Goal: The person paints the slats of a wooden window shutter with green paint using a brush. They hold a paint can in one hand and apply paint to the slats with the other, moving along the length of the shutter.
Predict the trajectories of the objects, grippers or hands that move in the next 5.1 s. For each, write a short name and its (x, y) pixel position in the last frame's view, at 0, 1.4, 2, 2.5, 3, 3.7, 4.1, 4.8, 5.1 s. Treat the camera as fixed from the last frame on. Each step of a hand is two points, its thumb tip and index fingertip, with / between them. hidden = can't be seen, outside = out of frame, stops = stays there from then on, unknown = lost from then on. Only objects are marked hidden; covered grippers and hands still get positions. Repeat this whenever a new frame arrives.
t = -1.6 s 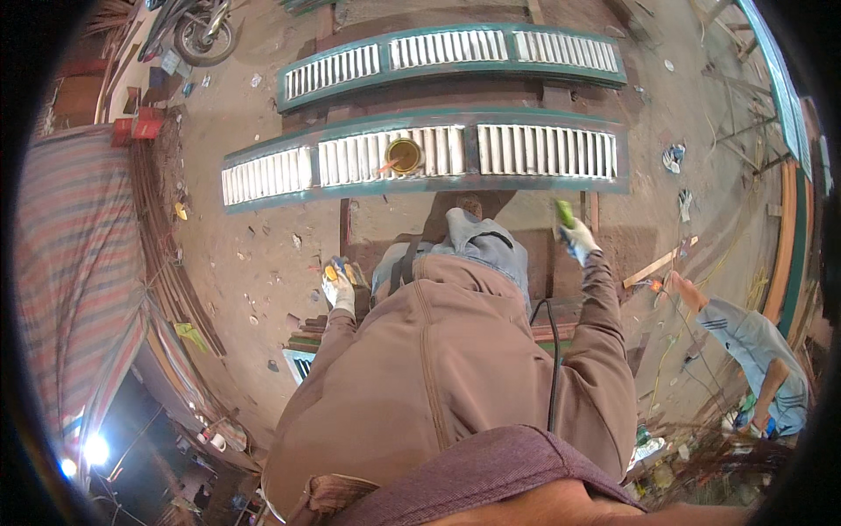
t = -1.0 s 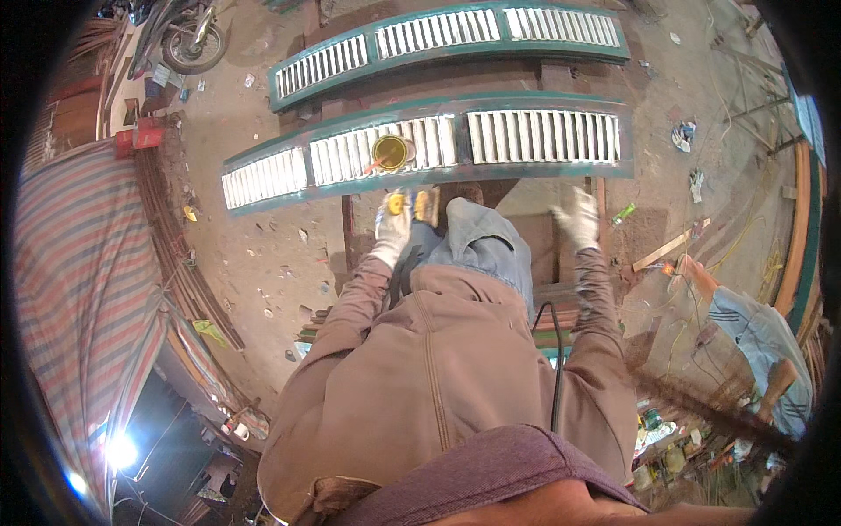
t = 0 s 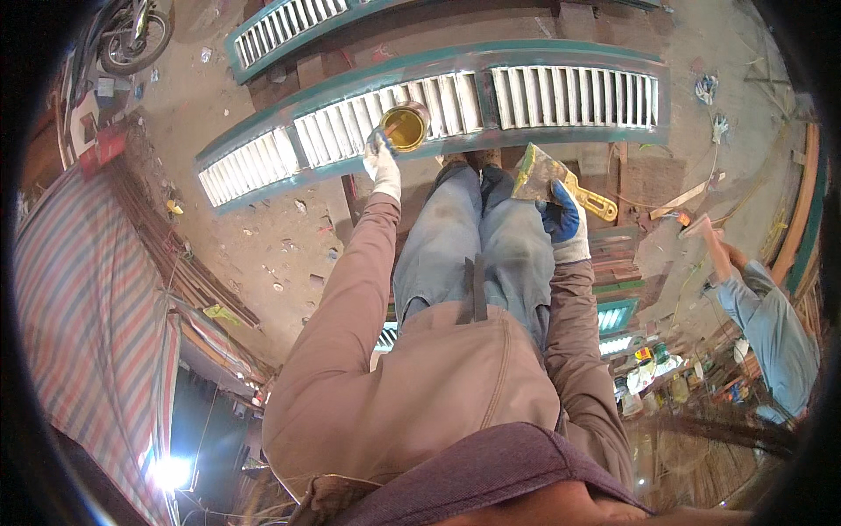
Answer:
yellow-handled putty knife: (562, 183) (690, 170) (694, 135) (631, 93) (670, 133) (679, 128) (682, 152) (597, 160) (566, 194)
left hand: (375, 134)/(377, 131) (379, 149)/(386, 151) (558, 106)/(534, 106) (567, 97)/(546, 97) (566, 99)/(546, 100) (565, 99)/(543, 100) (560, 97)/(541, 99) (514, 107)/(511, 95) (514, 112)/(506, 98)
right hand: (556, 187)/(550, 174) (683, 168)/(679, 161) (683, 126)/(681, 121) (641, 90)/(646, 80) (669, 125)/(667, 114) (669, 116)/(666, 105) (676, 143)/(674, 133) (597, 163)/(602, 153) (570, 185)/(573, 177)

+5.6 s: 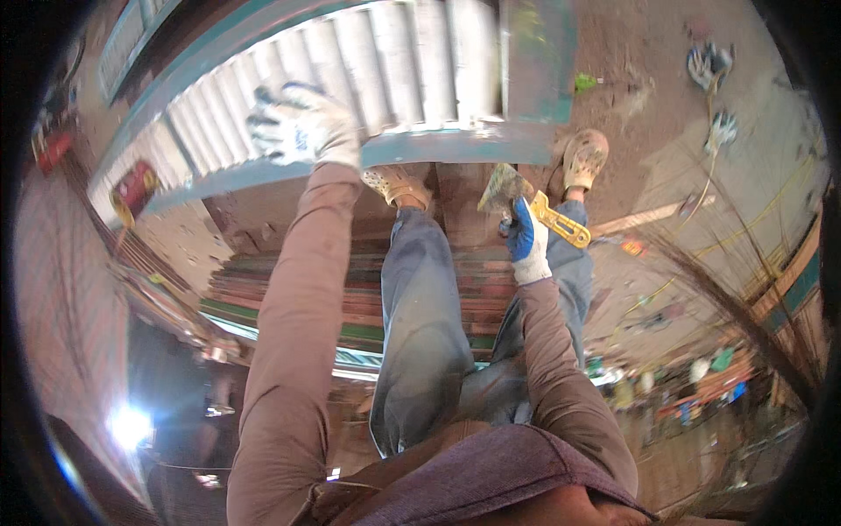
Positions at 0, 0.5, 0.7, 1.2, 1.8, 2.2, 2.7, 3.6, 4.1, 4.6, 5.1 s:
red can of yellow putty: (134, 191) (134, 191) (137, 184) (186, 162) (198, 172) stops
orange stir stick: (121, 238) (121, 238) (121, 238) (121, 238) (155, 212) (178, 187) (153, 253) (186, 234) stops
yellow-handled putty knife: (532, 206) (488, 252) (465, 261) (418, 267) (439, 250) (415, 242) (254, 179) (511, 191) (583, 64) (587, 65) (584, 109)
left hand: (290, 87)/(256, 100) (160, 206)/(171, 201) (141, 187)/(145, 181) (191, 178)/(183, 170) (161, 194)/(162, 190) (189, 172)/(188, 171) (156, 258)/(154, 250) (244, 209)/(216, 224) (319, 122)/(300, 157) (333, 125)/(303, 135) (326, 129)/(299, 146)
right hand: (517, 204)/(513, 199) (469, 255)/(471, 254) (449, 261)/(454, 250) (398, 268)/(408, 260) (414, 261)/(422, 247) (386, 251)/(393, 228) (235, 191)/(242, 167) (469, 194)/(474, 164) (592, 46)/(569, 16) (581, 42)/(561, 15) (575, 75)/(551, 53)

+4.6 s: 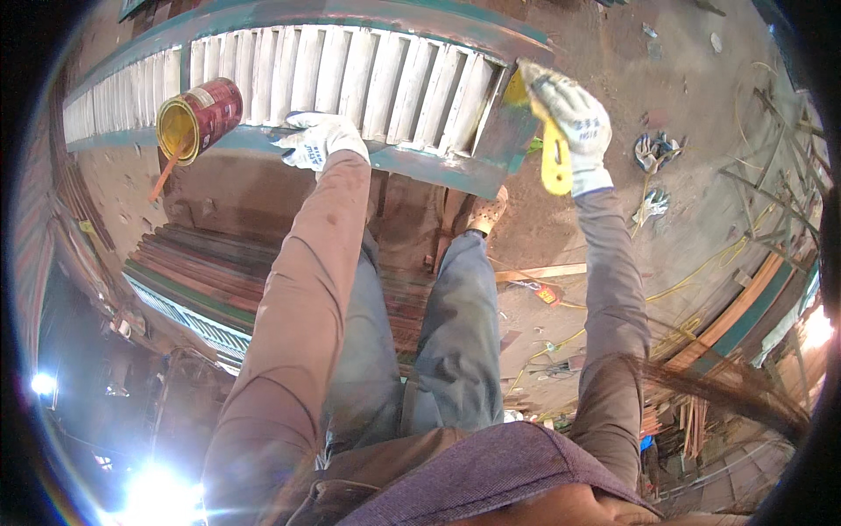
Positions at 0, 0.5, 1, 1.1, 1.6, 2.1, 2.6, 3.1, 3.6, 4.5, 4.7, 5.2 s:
yellow-handled putty knife: (547, 129) (535, 161) (533, 180) (516, 222) (534, 147) (499, 258) (502, 220) (548, 196) (466, 249) (474, 245) (471, 221) (431, 212)
left hand: (320, 123)/(290, 124) (316, 125)/(285, 133) (307, 140)/(281, 132) (304, 143)/(277, 138) (307, 137)/(281, 137) (317, 138)/(288, 129) (309, 129)/(281, 127) (316, 146)/(288, 131) (314, 138)/(283, 127) (359, 301)/(341, 279) (348, 310)/(333, 288) (351, 304)/(340, 289)
right hand: (548, 111)/(540, 88) (535, 135)/(522, 114) (533, 169)/(526, 144) (516, 206)/(504, 182) (531, 126)/(523, 101) (503, 237)/(495, 217) (500, 211)/(497, 186) (528, 191)/(523, 189) (473, 223)/(466, 206) (477, 221)/(467, 204) (473, 201)/(465, 180) (437, 198)/(427, 180)

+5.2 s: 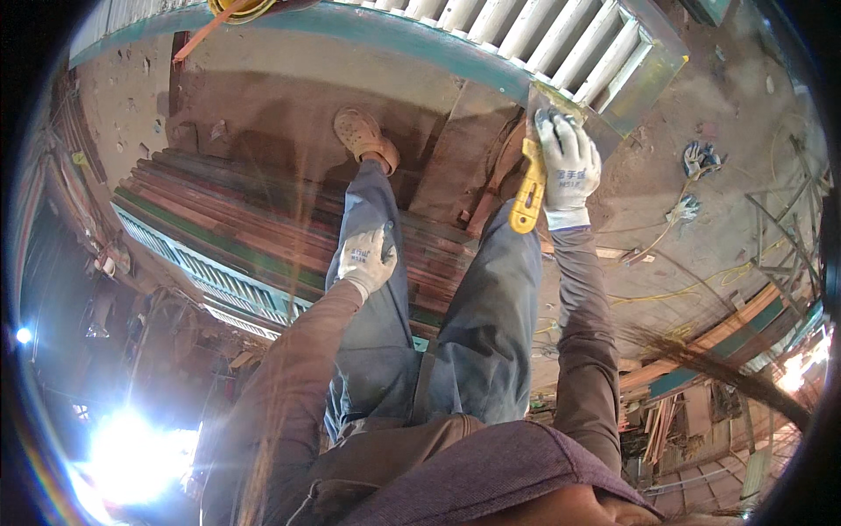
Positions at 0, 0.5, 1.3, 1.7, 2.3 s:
yellow-handled putty knife: (535, 158) (535, 189) (533, 150) (582, 180) (471, 147)
right hand: (543, 145)/(540, 123) (541, 163)/(540, 142) (534, 134)/(537, 114) (578, 166)/(588, 147) (484, 123)/(476, 96)

